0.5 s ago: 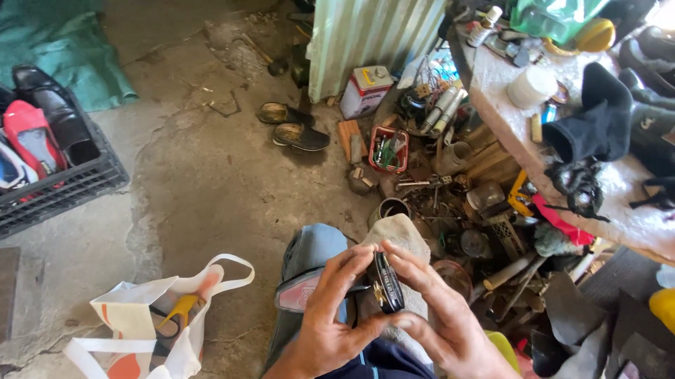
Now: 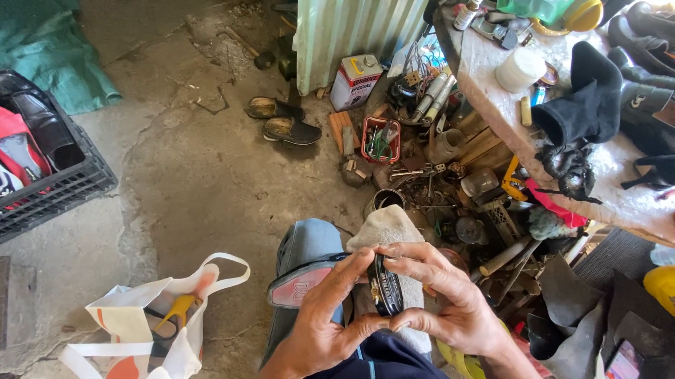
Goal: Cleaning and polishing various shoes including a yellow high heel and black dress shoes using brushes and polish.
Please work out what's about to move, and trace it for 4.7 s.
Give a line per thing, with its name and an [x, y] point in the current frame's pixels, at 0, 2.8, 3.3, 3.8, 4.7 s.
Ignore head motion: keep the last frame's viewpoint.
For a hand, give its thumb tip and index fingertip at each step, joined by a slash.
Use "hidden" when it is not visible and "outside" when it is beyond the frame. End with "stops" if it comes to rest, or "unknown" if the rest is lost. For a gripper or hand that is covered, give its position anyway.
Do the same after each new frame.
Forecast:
round black shoe polish tin: [385, 285] hidden [499, 50] [499, 50] hidden
orange plastic mug: hidden outside outside outside [402, 322]
metal spoon: hidden hidden outside [610, 269] [325, 335]
black dress shoe with red sole patch: [306, 283] [306, 283] [306, 283] [290, 267] [376, 274]
right hand: [399, 326]/[387, 263] [476, 78]/[511, 47] outside outside [425, 346]/[428, 353]

